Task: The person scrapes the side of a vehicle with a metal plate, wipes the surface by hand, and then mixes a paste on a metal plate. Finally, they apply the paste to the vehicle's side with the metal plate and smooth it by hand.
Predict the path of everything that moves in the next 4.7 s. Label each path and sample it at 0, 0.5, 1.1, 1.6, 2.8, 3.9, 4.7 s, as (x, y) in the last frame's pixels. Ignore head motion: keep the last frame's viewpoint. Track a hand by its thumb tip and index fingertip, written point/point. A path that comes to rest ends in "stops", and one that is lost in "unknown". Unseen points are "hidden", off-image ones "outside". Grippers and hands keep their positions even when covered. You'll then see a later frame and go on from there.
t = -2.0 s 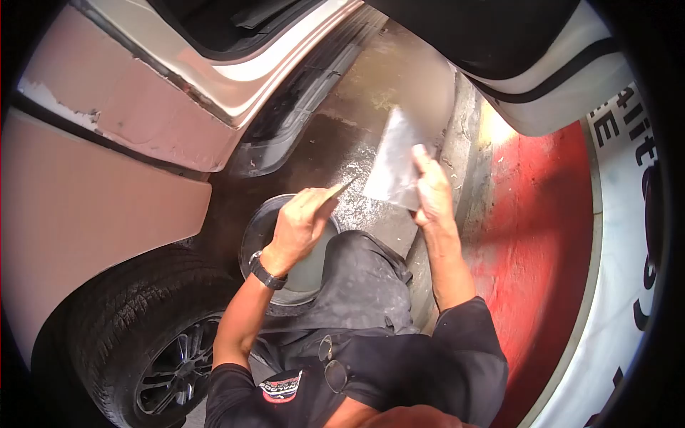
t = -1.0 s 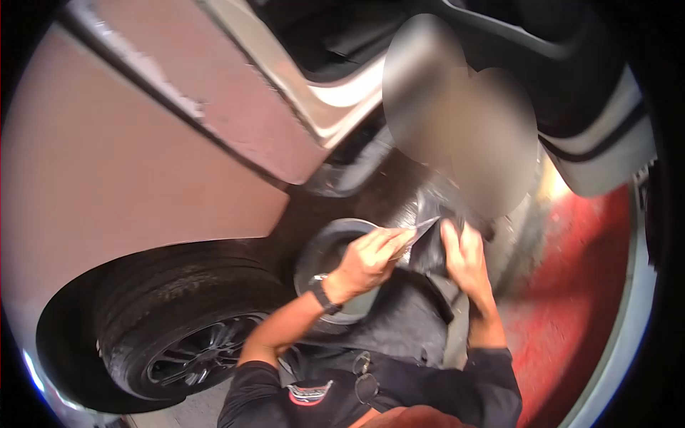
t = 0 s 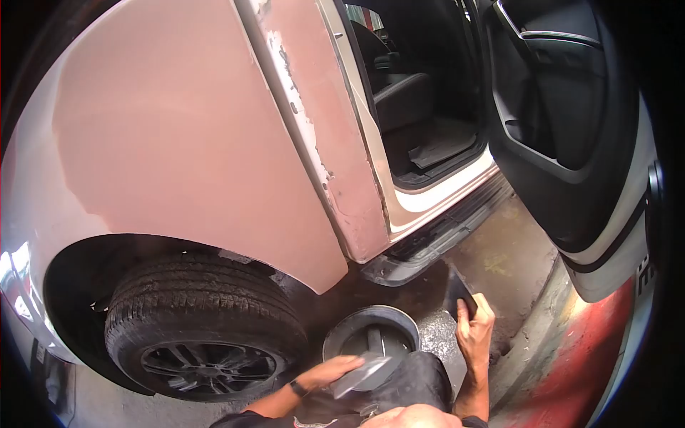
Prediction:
dark metal scraper plate: (458, 290) (308, 339) (295, 342) (397, 254) (389, 192) (404, 255) (380, 250)
silver metal scraper plate: (362, 377) hidden hidden (291, 414) stops
left hand: (364, 358)/(364, 372) (289, 402)/(271, 396) (287, 410)/(273, 410) stops
right hand: (462, 304)/(463, 300) (357, 350)/(361, 337) (325, 362)/(332, 352) (401, 264)/(405, 256) (393, 191)/(397, 187) (403, 243)/(400, 235) (390, 243)/(389, 232)

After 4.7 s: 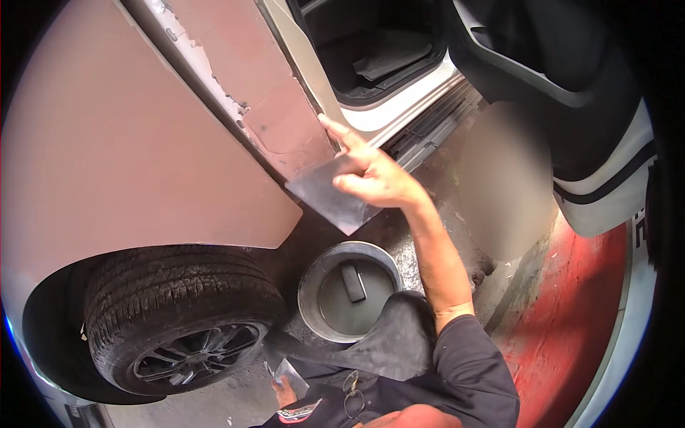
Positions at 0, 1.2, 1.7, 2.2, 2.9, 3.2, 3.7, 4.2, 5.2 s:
dark metal scraper plate: (332, 195) (359, 263) (362, 260) (361, 315) (354, 293) (349, 292) (350, 288) (354, 289) (350, 300)
silver metal scraper plate: (290, 379) (285, 380) (285, 368) (294, 336) (328, 283) (323, 281) (325, 277) (327, 278) (319, 295)
left hand: (283, 374)/(272, 380) (277, 380)/(270, 394) (285, 368)/(276, 378) (278, 337)/(278, 338) (291, 238)/(259, 172) (280, 9)/outside unknown
right hand: (342, 183)/(339, 168) (365, 259)/(364, 257) (369, 258)/(369, 254) (366, 307)/(348, 298) (360, 281)/(349, 280) (355, 280)/(346, 278) (355, 278)/(346, 276) (358, 278)/(349, 277) (353, 288)/(345, 289)

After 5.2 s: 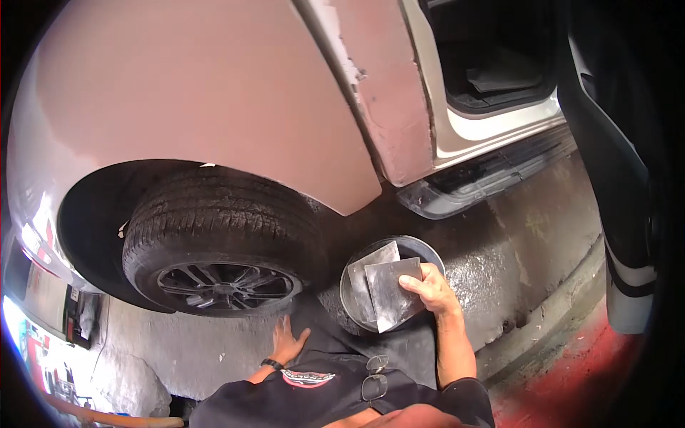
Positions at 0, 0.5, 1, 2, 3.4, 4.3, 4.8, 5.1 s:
dark metal scraper plate: (394, 292) (380, 297) (387, 293) (396, 294) (416, 285) (403, 288) stops
silver metal scraper plate: (368, 276) (356, 281) (364, 276) (375, 277) (396, 269) (383, 275) (386, 273) (388, 272)
left hand: (308, 332)/(284, 316) (266, 206)/(221, 144) unknown
right hand: (402, 282)/(394, 280) (385, 284)/(380, 282) (392, 281)/(387, 279) (402, 284)/(397, 282) (422, 282)/(420, 281) (410, 280)/(406, 280) stops

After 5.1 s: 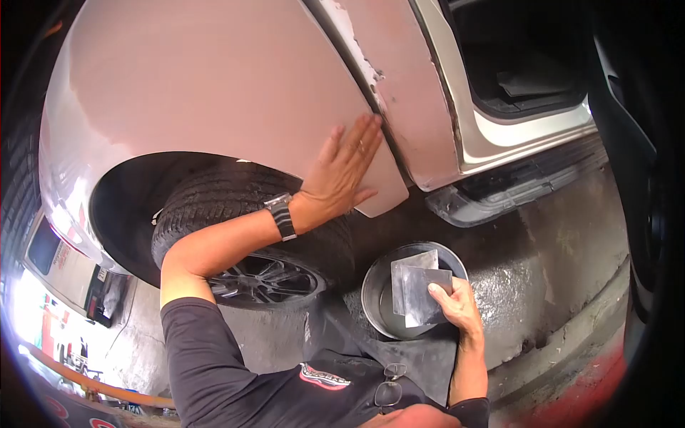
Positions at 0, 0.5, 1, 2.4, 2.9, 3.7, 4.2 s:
left hand: (372, 190)/(377, 133) (340, 181)/(338, 114) (117, 117)/(88, 155) (264, 116)/(214, 56) (368, 220)/(397, 185) (327, 144)/(327, 73) (360, 215)/(385, 166)

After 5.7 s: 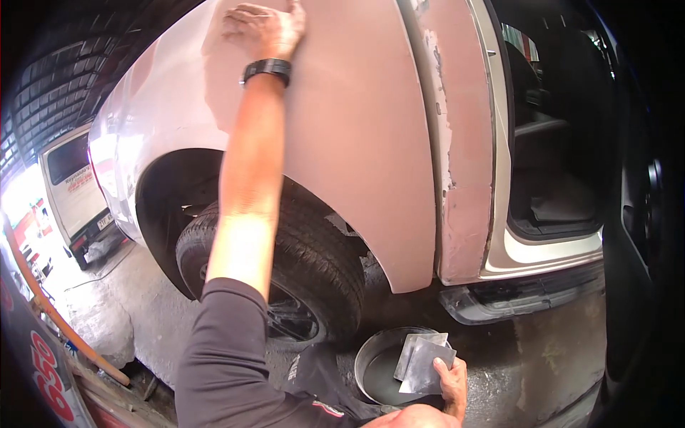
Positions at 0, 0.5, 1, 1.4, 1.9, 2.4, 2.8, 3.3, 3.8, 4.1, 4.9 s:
dark metal scraper plate: (426, 367) (421, 368) (427, 368) (427, 368) (425, 369) (429, 367) (426, 369) (417, 381) (409, 403) outside (584, 312)
silver metal scraper plate: (415, 351) (410, 353) (417, 352) (417, 352) (415, 352) (420, 349) (416, 352) (412, 362) (413, 392) (435, 421) hidden
left hand: outside/(235, 6) (435, 74)/(387, 30) outside/(185, 19) outside (430, 61)/(397, 13) outside (411, 107)/(393, 43) (319, 44)/(305, 4) (253, 20)/(225, 5) (252, 19)/(220, 7) (234, 8)/(195, 30)
right hand: (436, 361)/(432, 361) (432, 363)/(429, 360) (436, 363)/(433, 361) (437, 361)/(434, 360) (434, 362)/(432, 364) (437, 359)/(435, 361) (435, 362)/(433, 362) (428, 373)/(423, 370) (424, 402)/(419, 400) outside (583, 283)/(580, 299)

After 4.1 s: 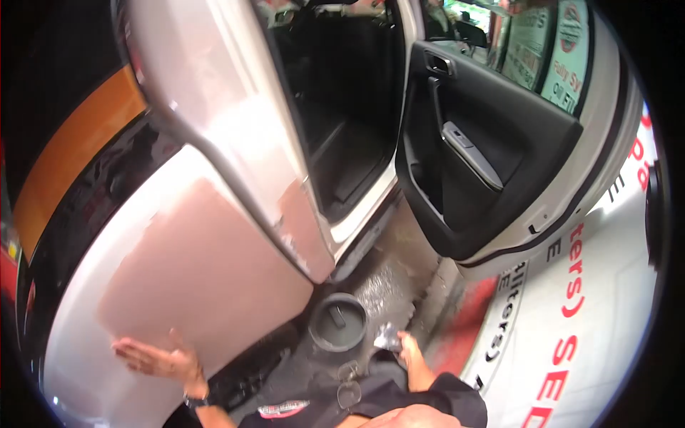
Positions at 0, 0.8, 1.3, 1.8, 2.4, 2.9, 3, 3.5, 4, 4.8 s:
dark metal scraper plate: (389, 339) (408, 256) (400, 244) (398, 239) (392, 233) (399, 239) (398, 241) stops
silver metal scraper plate: (383, 335) hidden hidden hidden (389, 238) (396, 244) stops
left hand: (170, 326)/(121, 340) (117, 319)/(112, 362) (225, 233)/(200, 284) (174, 283)/(155, 329) (273, 220)/(226, 260) (143, 311)/(143, 357) (159, 294)/(150, 343) (308, 215)/(256, 243) (112, 314)/(111, 360) (224, 237)/(193, 286)
right hand: (397, 330)/(393, 331) (399, 244)/(401, 250) (391, 230)/(393, 236) (393, 233)/(394, 238) (390, 224)/(391, 228) (394, 231)/(395, 234) stops

